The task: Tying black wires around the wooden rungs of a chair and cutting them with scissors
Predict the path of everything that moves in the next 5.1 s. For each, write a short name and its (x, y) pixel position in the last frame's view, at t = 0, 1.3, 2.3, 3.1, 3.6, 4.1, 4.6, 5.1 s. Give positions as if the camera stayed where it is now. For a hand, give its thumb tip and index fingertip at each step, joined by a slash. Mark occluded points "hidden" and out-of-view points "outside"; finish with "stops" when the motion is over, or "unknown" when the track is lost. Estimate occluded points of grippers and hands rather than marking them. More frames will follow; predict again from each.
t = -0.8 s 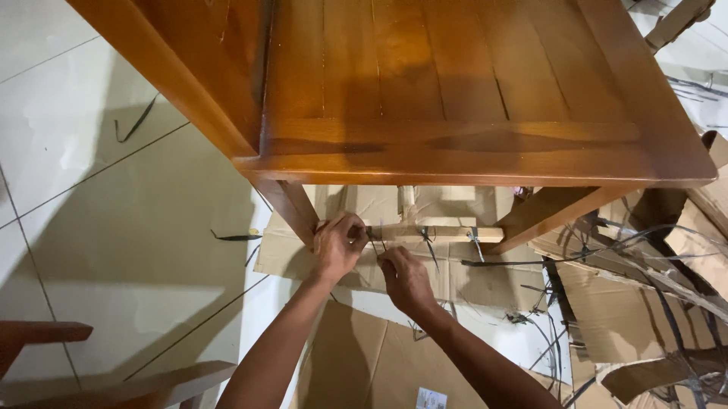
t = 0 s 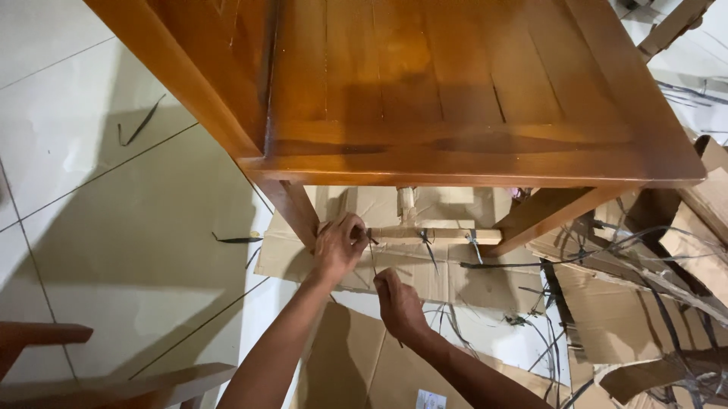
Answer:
red-handled scissors: hidden hidden outside outside (491, 361) (433, 310) (405, 287) (404, 284)
left hand: (361, 233)/(359, 231) (369, 251)/(364, 238) (522, 352)/(521, 358) (462, 321)/(461, 321) (397, 271)/(389, 257) (365, 253)/(374, 253) (356, 254)/(355, 249) (357, 259)/(359, 253)
right hand: (379, 281)/(381, 283) (384, 309)/(385, 308) outside outside (487, 378)/(490, 367) (434, 325)/(434, 317) (409, 293)/(405, 291) (409, 290)/(407, 290)

